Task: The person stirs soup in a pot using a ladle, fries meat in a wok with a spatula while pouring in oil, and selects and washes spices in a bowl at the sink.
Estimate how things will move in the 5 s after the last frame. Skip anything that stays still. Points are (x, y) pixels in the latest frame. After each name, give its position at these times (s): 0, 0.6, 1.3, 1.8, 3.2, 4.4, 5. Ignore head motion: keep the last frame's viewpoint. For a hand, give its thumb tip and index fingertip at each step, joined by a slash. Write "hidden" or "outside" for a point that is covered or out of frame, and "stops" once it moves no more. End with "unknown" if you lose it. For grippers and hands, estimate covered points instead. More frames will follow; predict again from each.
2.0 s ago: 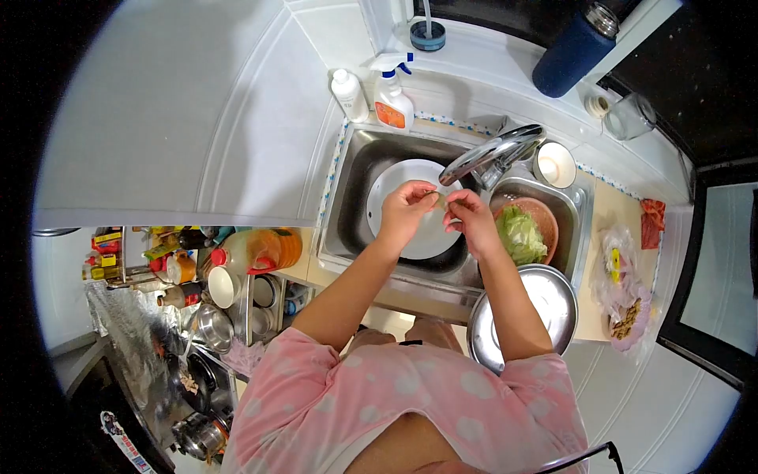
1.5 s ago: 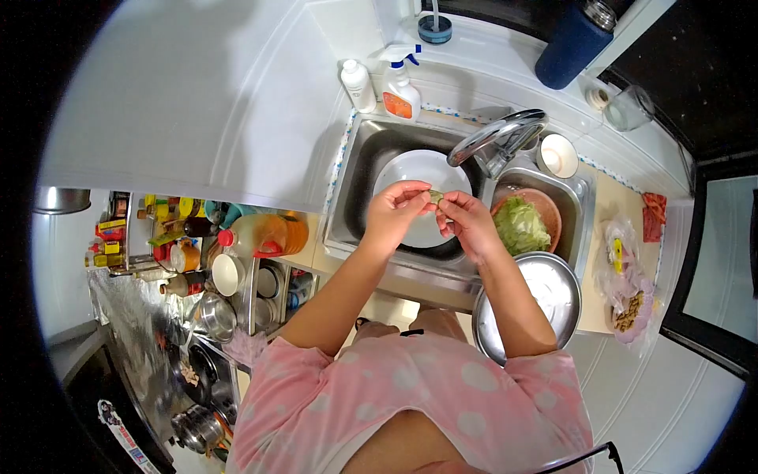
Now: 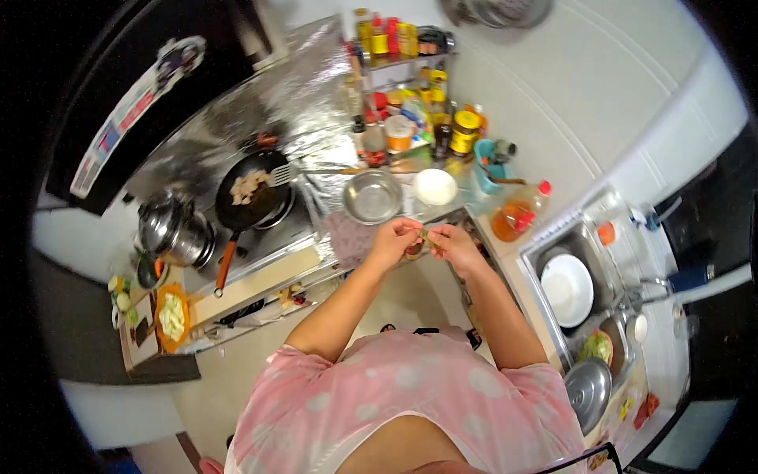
slotted metal spatula with wooden handle: (310, 172) (310, 172) (310, 172) (310, 172) (291, 171) (261, 208) (252, 200)
dried bay leaves: (424, 235) (360, 222) hidden hidden (367, 205) stops
left hand: (416, 234)/(418, 228) (310, 253)/(310, 251) (287, 237)/(279, 241) (268, 245)/(264, 238) (230, 259)/(220, 259) (218, 266)/(216, 260) (239, 258)/(241, 245)
right hand: (429, 232)/(429, 237) (360, 223)/(356, 221) (365, 191)/(360, 189) (338, 199)/(336, 190) (327, 167)/(327, 161) (287, 237)/(289, 232) (290, 241)/(289, 235)

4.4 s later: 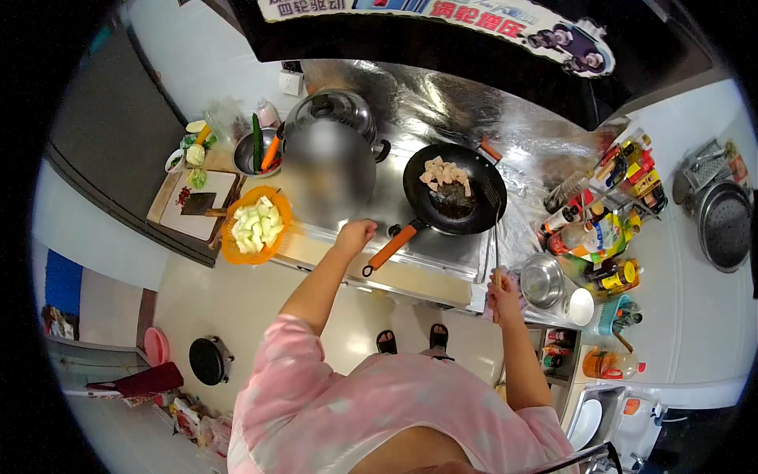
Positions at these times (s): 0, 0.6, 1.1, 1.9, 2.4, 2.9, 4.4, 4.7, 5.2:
slotted metal spatula with wooden handle: (496, 246) (499, 235) (492, 230) (490, 233) (521, 240) (513, 251) (585, 245) stops
orange spice box with translucent hinged lid: (577, 238) (577, 238) (577, 238) (577, 238) (577, 238) (577, 238) (556, 269) (540, 273) (514, 268)
left hand: (373, 234)/(373, 226) (390, 237)/(400, 225) (390, 235)/(400, 224) (389, 234)/(401, 224) (401, 206)/(396, 206) (491, 272)/(482, 271) (568, 263)/(566, 268) (556, 262)/(566, 269) (529, 253)/(548, 261)
right hand: (489, 283)/(491, 278) (493, 292)/(493, 284) (487, 282)/(488, 275) (484, 282)/(485, 276) (502, 272)/(507, 274) (499, 277)/(502, 273) (586, 287)/(608, 263) (588, 287)/(601, 267) (592, 291)/(595, 286)

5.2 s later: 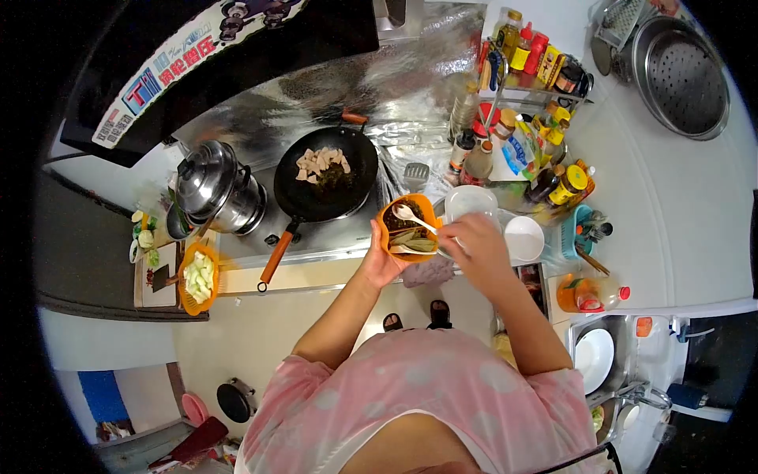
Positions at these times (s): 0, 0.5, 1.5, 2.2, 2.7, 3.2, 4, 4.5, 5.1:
small white plastic spoon: (412, 218) (409, 217) (423, 247) (421, 254) (415, 232) (405, 218) stops
left hand: (370, 219)/(412, 214) (368, 223)/(411, 218) (371, 220)/(415, 213) (371, 230)/(414, 221) stops
right hand: (448, 239)/(450, 231) (432, 230)/(431, 221) (443, 269)/(439, 261) (442, 271)/(438, 265) (447, 250)/(441, 240) (426, 277)/(419, 272) (422, 265)/(424, 260) (425, 264)/(428, 260) (428, 267)/(430, 261)

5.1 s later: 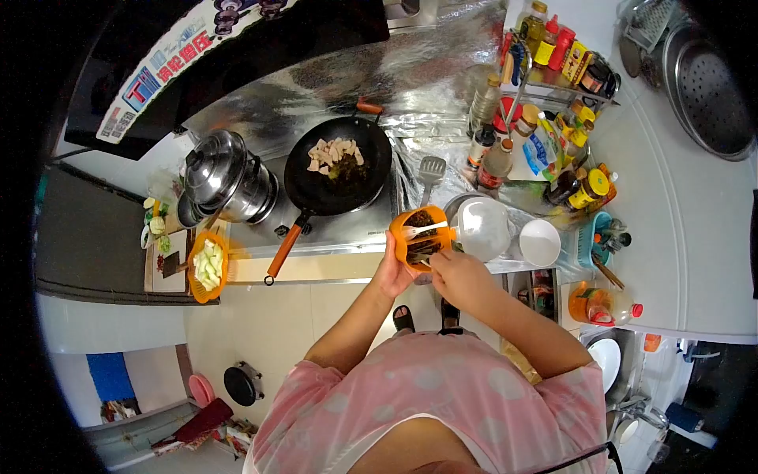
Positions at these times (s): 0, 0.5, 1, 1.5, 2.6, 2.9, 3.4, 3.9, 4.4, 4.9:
orange spice box with translucent hinged lid: (420, 240) (421, 241) (421, 238) (417, 224) (423, 251) (423, 254) (426, 259) (426, 259) (426, 259) (419, 259)
small white plastic spoon: (424, 263) (418, 263) (428, 244) (454, 206) (447, 226) (442, 229) (441, 229) (442, 234) (437, 256) hidden
small dark whole spice: hidden hidden (418, 241) (445, 201) (440, 224) (435, 227) (434, 226) (421, 226) hidden hidden
right hand: (437, 275)/(439, 269) (442, 267)/(443, 268) (457, 247)/(457, 250) (483, 220)/(482, 220) (465, 233)/(464, 232) (461, 237)/(461, 235) (461, 236)/(462, 235) (460, 239)/(460, 238) (458, 254)/(459, 253) (429, 264)/(430, 262)

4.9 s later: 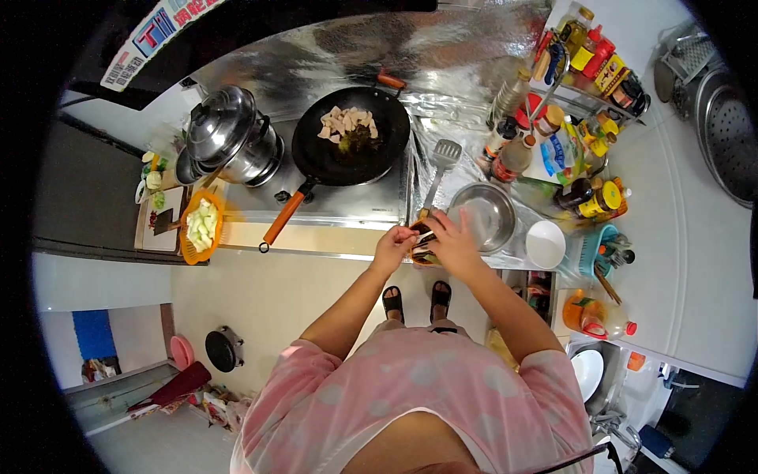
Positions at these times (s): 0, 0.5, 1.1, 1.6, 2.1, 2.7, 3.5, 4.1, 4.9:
orange spice box with translucent hinged lid: (425, 243) (426, 242) (444, 248) (438, 245) (435, 255) (435, 255) (435, 255) (441, 245) (435, 245)
left hand: (413, 238)/(412, 235) (412, 236)/(411, 233) (430, 235)/(428, 231) (417, 223)/(414, 217) (433, 230)/(436, 220) (430, 225)/(431, 219) (429, 230)/(432, 227) (432, 247)/(433, 242) (425, 248)/(416, 240)
right hand: (436, 250)/(436, 249) (472, 226)/(482, 202) (497, 240)/(504, 217) (489, 239)/(499, 222) (440, 223)/(440, 230) (433, 228)/(438, 219) (446, 230)/(446, 226) (489, 249)/(487, 243) (447, 256)/(457, 249)

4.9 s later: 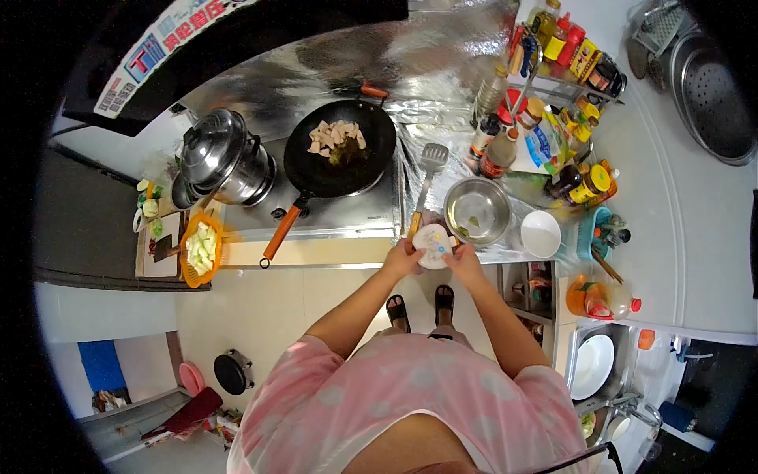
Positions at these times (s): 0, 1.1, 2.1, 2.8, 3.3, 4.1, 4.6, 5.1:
orange spice box with translucent hinged lid: (432, 246) (537, 172) (524, 149) stops
left hand: (422, 250)/(413, 243) (533, 189)/(525, 175) (551, 234)/(553, 234) (599, 376)/(598, 378) (619, 391)/(617, 391) (621, 387)/(618, 386) (621, 384)/(620, 385) (604, 369)/(605, 364)
right hand: (444, 255)/(454, 248) (542, 181)/(542, 183) (564, 236)/(569, 224) (600, 394)/(604, 391) (628, 398)/(631, 398) (624, 389)/(620, 391) (629, 396)/(632, 396) (596, 386)/(598, 383)

